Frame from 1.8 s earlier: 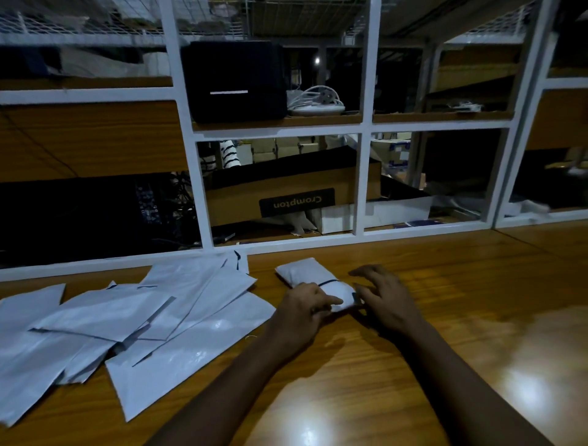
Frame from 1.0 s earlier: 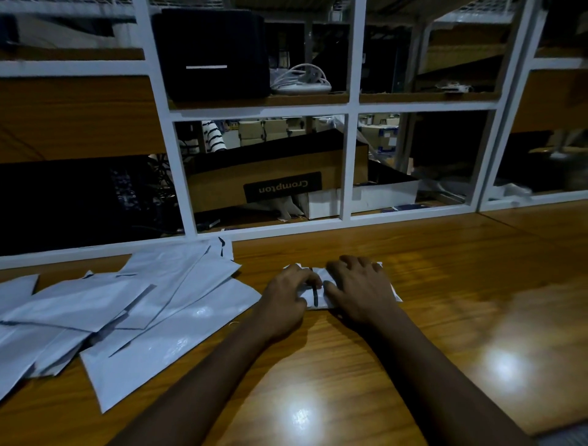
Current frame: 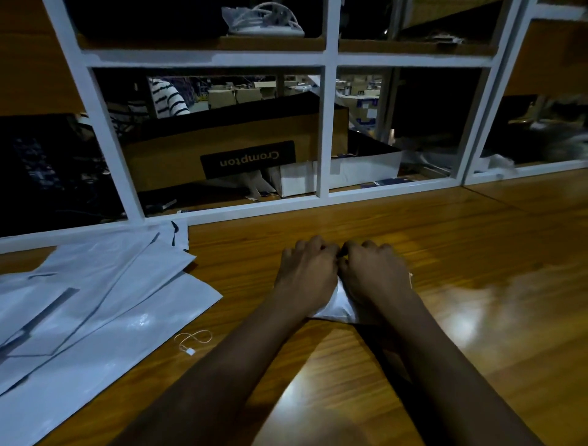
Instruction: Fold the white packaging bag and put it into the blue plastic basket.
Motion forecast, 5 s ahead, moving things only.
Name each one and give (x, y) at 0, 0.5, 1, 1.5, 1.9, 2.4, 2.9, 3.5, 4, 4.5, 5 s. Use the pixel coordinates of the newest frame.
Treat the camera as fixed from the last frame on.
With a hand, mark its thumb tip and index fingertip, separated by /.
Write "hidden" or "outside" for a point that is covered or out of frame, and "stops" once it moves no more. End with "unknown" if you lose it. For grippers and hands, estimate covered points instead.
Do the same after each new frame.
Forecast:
white packaging bag with black stripe: (342, 294) (340, 293) (340, 294) (339, 290) (339, 290) (341, 288) (341, 286) (343, 286) (345, 282) (338, 285) (362, 294)
left hand: (336, 258)/(337, 248) (333, 261)/(327, 246) (342, 294)/(327, 249) (335, 269)/(322, 241) (331, 275)/(323, 249) (319, 262)/(319, 258) (316, 275)/(317, 259) (350, 288)/(342, 258) (350, 287)/(344, 255) (341, 308)/(321, 256) (323, 273)/(326, 251)
right hand: (341, 256)/(346, 251) (339, 262)/(345, 247) (337, 268)/(346, 240) (338, 259)/(346, 238) (340, 272)/(346, 261) (331, 277)/(334, 278) (325, 275)/(343, 282) (352, 282)/(356, 273) (359, 286)/(352, 253) (344, 302)/(348, 258) (348, 284)/(357, 283)

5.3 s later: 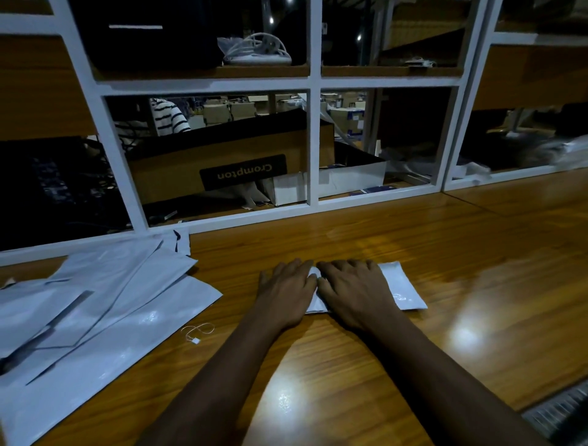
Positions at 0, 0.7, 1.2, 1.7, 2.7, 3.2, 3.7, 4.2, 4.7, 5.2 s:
white packaging bag with black stripe: (345, 288) (343, 290) (342, 300) (344, 297) (331, 299) (341, 304) (343, 299) (347, 303) (348, 306) (341, 310)
left hand: (309, 285)/(310, 266) (335, 276)/(337, 274) (330, 282)/(328, 259) (337, 270)/(327, 261) (323, 313)/(296, 264) (302, 286)/(306, 267) (306, 292)/(301, 267) (348, 306)/(342, 274) (345, 311)/(336, 273) (328, 315)/(317, 269)
right hand: (322, 289)/(329, 283) (342, 286)/(347, 281) (342, 277)/(343, 260) (349, 271)/(351, 280) (349, 303)/(351, 288) (334, 285)/(337, 273) (316, 292)/(323, 287) (358, 297)/(360, 289) (352, 311)/(353, 274) (352, 329)/(356, 275)

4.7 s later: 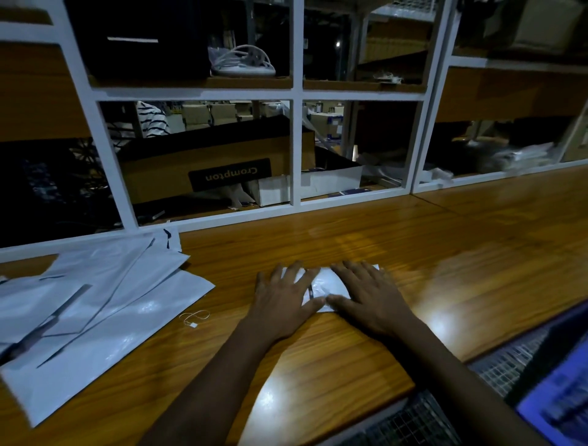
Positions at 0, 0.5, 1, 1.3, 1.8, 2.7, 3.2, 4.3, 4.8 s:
white packaging bag with black stripe: (327, 288) (321, 290) (325, 293) (334, 296) (513, 282) outside outside outside hidden
left hand: (325, 296)/(317, 264) (310, 300)/(300, 261) (296, 281)/(297, 259) (297, 281)/(301, 261) (396, 285)/(394, 259) (518, 316)/(520, 298) (518, 317)/(520, 298) (416, 285)/(415, 258) (248, 267)/(250, 245)
right hand: (331, 294)/(332, 265) (331, 308)/(334, 265) (323, 310)/(319, 270) (321, 315)/(320, 270) (457, 301)/(465, 244) outside outside (478, 289)/(475, 250) (289, 289)/(287, 267)

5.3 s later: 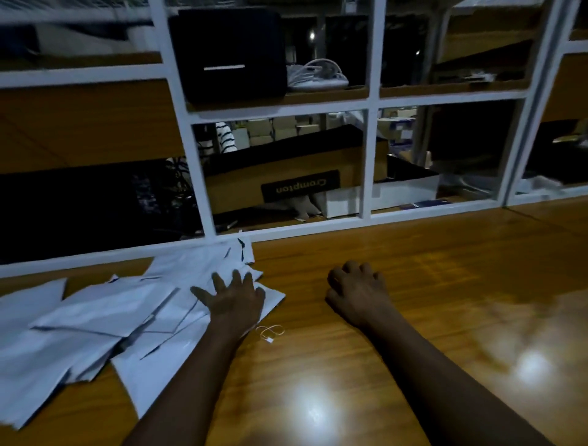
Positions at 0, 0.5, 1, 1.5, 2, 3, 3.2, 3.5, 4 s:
plain white packaging bag: (211, 296) (228, 297) (277, 296) (328, 296) (400, 293) (403, 291) (404, 292) (408, 295) (402, 297)
left hand: (260, 284)/(248, 271) (278, 279)/(274, 283) (317, 289)/(306, 267) (313, 297)/(314, 270) (374, 295)/(371, 276) (393, 278)/(384, 261) (389, 280)/(379, 262) (386, 279)/(385, 271) (376, 279)/(368, 262)
right hand: (328, 288)/(335, 279) (321, 290)/(320, 268) (338, 289)/(337, 280) (328, 297)/(329, 273) (387, 285)/(383, 269) (409, 281)/(411, 263) (410, 281)/(411, 266) (394, 280)/(393, 279) (419, 277)/(421, 266)

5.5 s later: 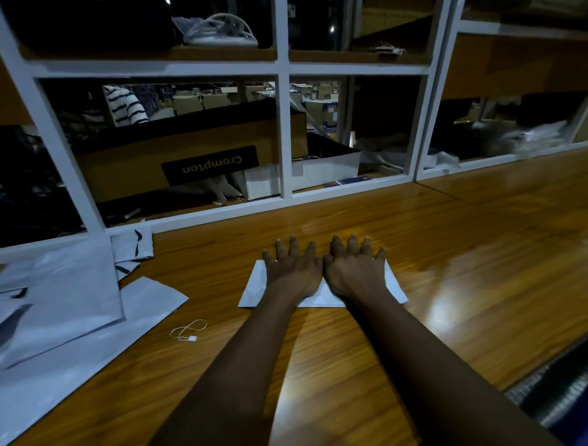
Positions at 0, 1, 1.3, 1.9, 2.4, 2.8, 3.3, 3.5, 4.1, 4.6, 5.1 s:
plain white packaging bag: (322, 284) (322, 279) (324, 278) (328, 279) (324, 288) (334, 298) (347, 292) (375, 281) outside outside outside
left hand: (320, 255)/(310, 239) (300, 256)/(286, 240) (323, 260)/(317, 238) (335, 284)/(319, 253) (307, 285)/(287, 251) (302, 293)/(296, 265) (307, 284)/(299, 259) (324, 274)/(315, 242) (553, 306)/(556, 272) (543, 326)/(536, 303) (544, 328)/(538, 301)
right hand: (326, 263)/(341, 259) (341, 248)/(354, 234) (350, 245)/(353, 234) (328, 277)/(332, 257) (325, 294)/(337, 257) (328, 315)/(332, 267) (336, 318)/(341, 258) (354, 308)/(361, 241) outside outside outside

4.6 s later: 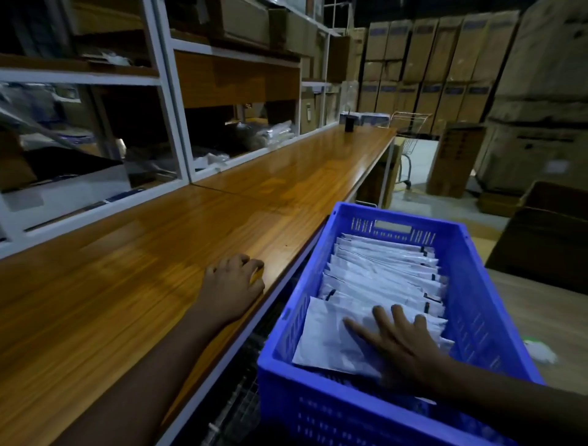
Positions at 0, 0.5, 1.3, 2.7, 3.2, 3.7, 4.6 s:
plain white packaging bag: (367, 342) (371, 345) (371, 345) (330, 328) hidden hidden hidden
left hand: (263, 274)/(261, 259) (263, 275)/(262, 258) (262, 276)/(262, 259) outside outside outside outside
right hand: (384, 411)/(364, 326) (395, 415)/(359, 324) (381, 387)/(343, 314) (60, 322)/(56, 285) outside outside outside

